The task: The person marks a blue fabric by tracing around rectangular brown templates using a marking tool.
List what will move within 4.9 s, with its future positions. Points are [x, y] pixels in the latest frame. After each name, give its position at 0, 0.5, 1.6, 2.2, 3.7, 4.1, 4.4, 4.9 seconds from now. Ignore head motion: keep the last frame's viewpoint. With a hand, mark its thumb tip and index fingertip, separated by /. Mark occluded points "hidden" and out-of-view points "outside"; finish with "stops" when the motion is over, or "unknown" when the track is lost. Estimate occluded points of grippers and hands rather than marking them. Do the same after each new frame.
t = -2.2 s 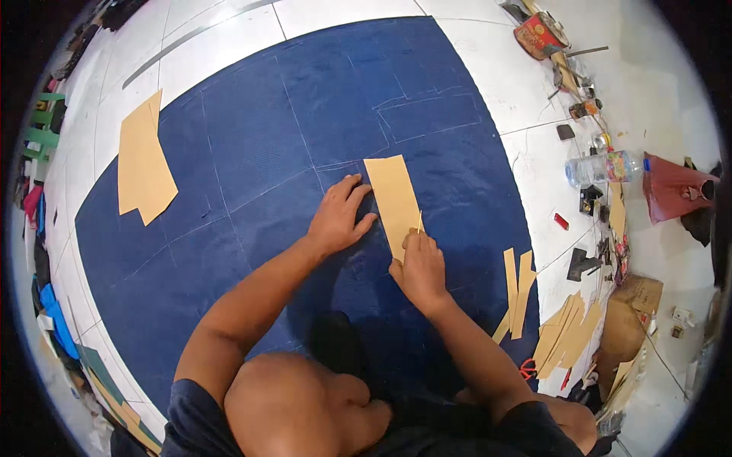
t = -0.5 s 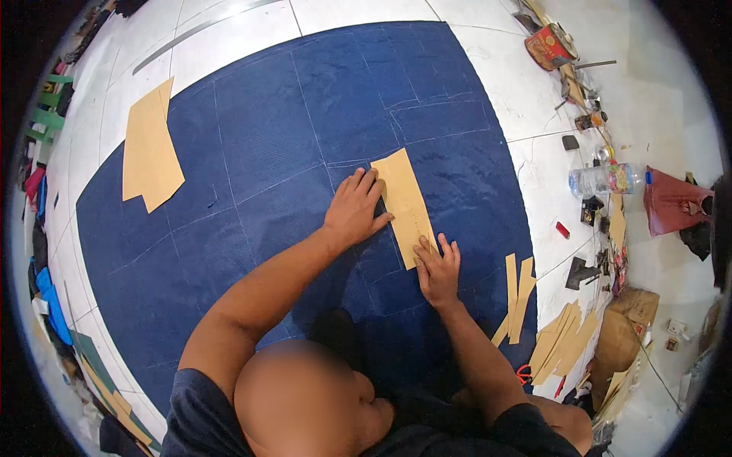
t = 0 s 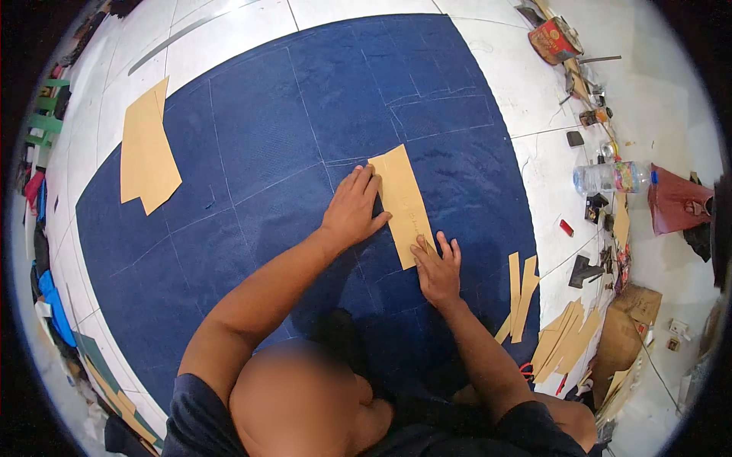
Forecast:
thin marking pen: hidden hidden hidden hidden [416, 146] [425, 155] [431, 150] [401, 152]
left hand: [388, 210]/[376, 172] [387, 210]/[375, 172] [386, 209]/[375, 169] [387, 209]/[376, 169] [393, 200]/[394, 175] stops
right hand: [417, 259]/[412, 243] [418, 259]/[414, 242] [417, 258]/[414, 241] [416, 258]/[415, 241] [410, 164]/[405, 151] [413, 165]/[409, 146] [417, 135]/[407, 136] [387, 149]/[385, 148]

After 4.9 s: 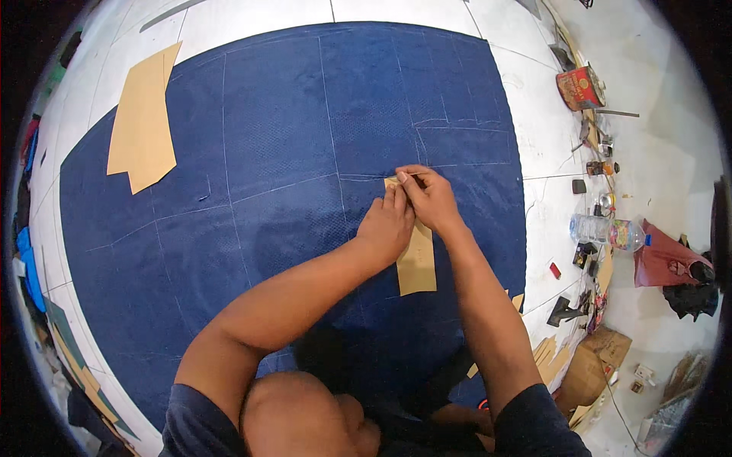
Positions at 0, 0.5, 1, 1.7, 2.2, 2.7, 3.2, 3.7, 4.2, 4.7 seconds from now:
thin marking pen: [416, 175] [417, 175] [432, 171] [440, 166] [432, 188] [430, 218] [430, 237] [434, 276] [435, 291] [406, 299]
left hand: [402, 220]/[405, 195] [402, 220]/[405, 196] [402, 218]/[406, 195] [398, 219]/[410, 190] [394, 222]/[412, 189] [387, 227]/[408, 188] [385, 229]/[408, 186] [386, 227]/[414, 189] stops
right hand: [404, 170]/[400, 167] [405, 171]/[403, 168] [423, 167]/[421, 166] [434, 159]/[431, 161] [429, 183]/[429, 178] [428, 214]/[428, 206] [429, 236]/[429, 228] [432, 269]/[432, 261] [435, 288]/[436, 281] [400, 302]/[401, 287]

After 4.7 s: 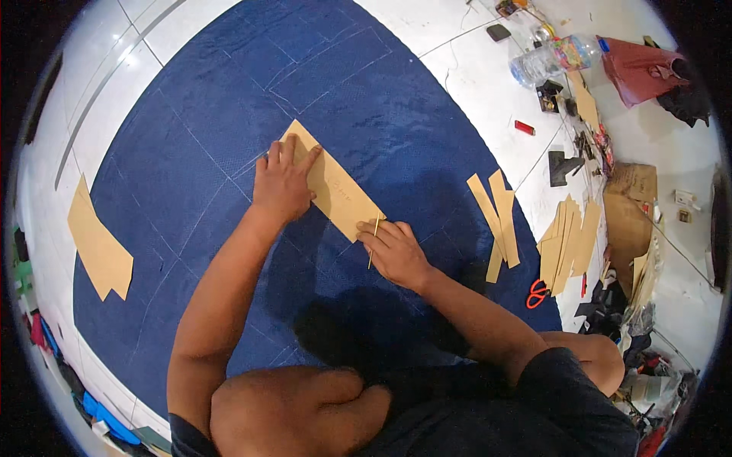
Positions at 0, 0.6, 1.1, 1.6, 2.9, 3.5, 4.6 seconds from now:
thin marking pen: [373, 242] [380, 245] [398, 215] [402, 225] [383, 236] [404, 220] [412, 227]
left hand: [307, 189]/[317, 143] [358, 226]/[368, 208] [355, 225]/[375, 210] [360, 224]/[375, 210] [359, 223]/[376, 210] [358, 224]/[376, 211] [332, 197]/[330, 166]
right hand: [369, 248]/[360, 234] [376, 243]/[369, 228] [397, 216]/[391, 210] [397, 223]/[392, 217] [373, 237]/[372, 231] [396, 219]/[396, 213] [401, 223]/[397, 212]

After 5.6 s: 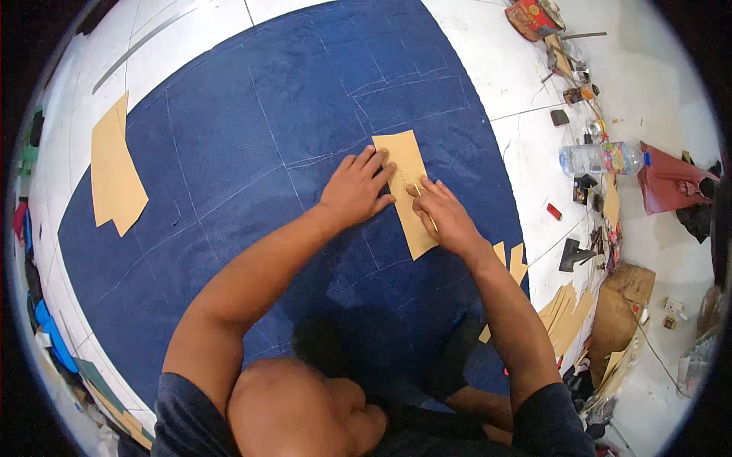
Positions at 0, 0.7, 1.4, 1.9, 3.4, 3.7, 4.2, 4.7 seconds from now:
thin marking pen: [426, 211] [436, 230] [437, 229] [435, 227] [442, 242] stops
left hand: [391, 192]/[393, 160] [393, 191]/[384, 154] [393, 188]/[379, 145] stops
right hand: [418, 208]/[417, 202] [422, 229]/[426, 220] [423, 228]/[427, 217] [422, 226]/[426, 215] [420, 242]/[435, 227] stops

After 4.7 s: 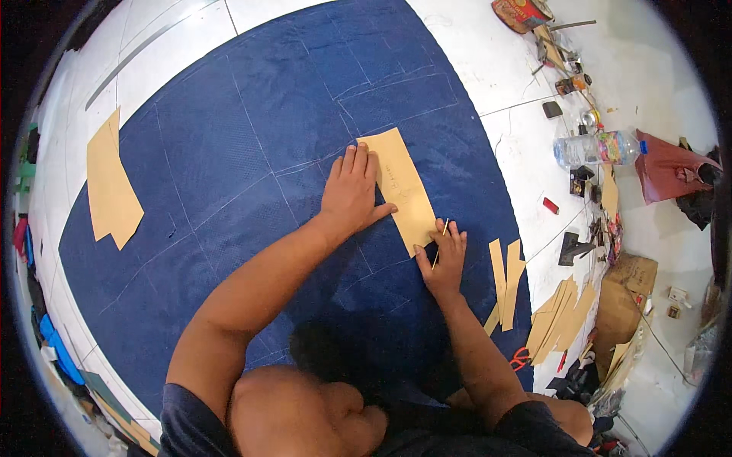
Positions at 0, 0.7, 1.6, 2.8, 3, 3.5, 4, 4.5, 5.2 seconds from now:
thin marking pen: [440, 243] [460, 237] [382, 134] [404, 132] [409, 128] [413, 127] [414, 146] [420, 171] [436, 219]
left hand: [394, 204]/[374, 148] [391, 205]/[400, 155] [394, 208]/[401, 159] [395, 209]/[403, 158] [394, 209]/[403, 159] [395, 210]/[401, 160] [393, 207]/[401, 158] stops
right hand: [418, 245]/[431, 229] [437, 232]/[454, 214] [371, 129]/[375, 128] [394, 129]/[394, 128] [401, 126]/[400, 124] [406, 124]/[407, 124] [411, 141]/[411, 138] [418, 166]/[418, 161] [434, 215]/[436, 207]

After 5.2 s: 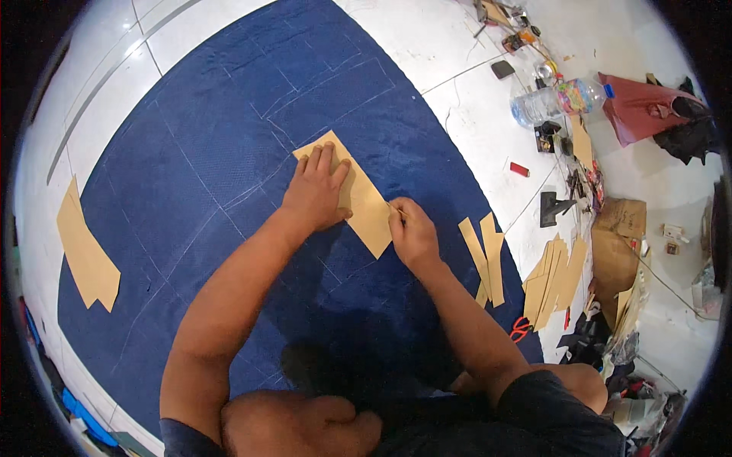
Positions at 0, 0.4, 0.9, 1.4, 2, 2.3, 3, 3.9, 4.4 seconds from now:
thin marking pen: [397, 211] [409, 225] [382, 252] [385, 250] [414, 222] [412, 225] [414, 234] stops
left hand: [346, 210]/[344, 155] [342, 209]/[342, 156] [340, 206]/[340, 156] [364, 238]/[376, 223] [372, 235]/[388, 218] [372, 236]/[390, 219] [373, 235]/[393, 221] stops
right hand: [394, 208]/[395, 200] [404, 221]/[404, 215] [378, 250]/[374, 236] [384, 248]/[379, 234] [411, 219]/[406, 211] [408, 221]/[405, 213] [411, 232]/[410, 225] [414, 230]/[414, 224] [407, 233]/[408, 229]

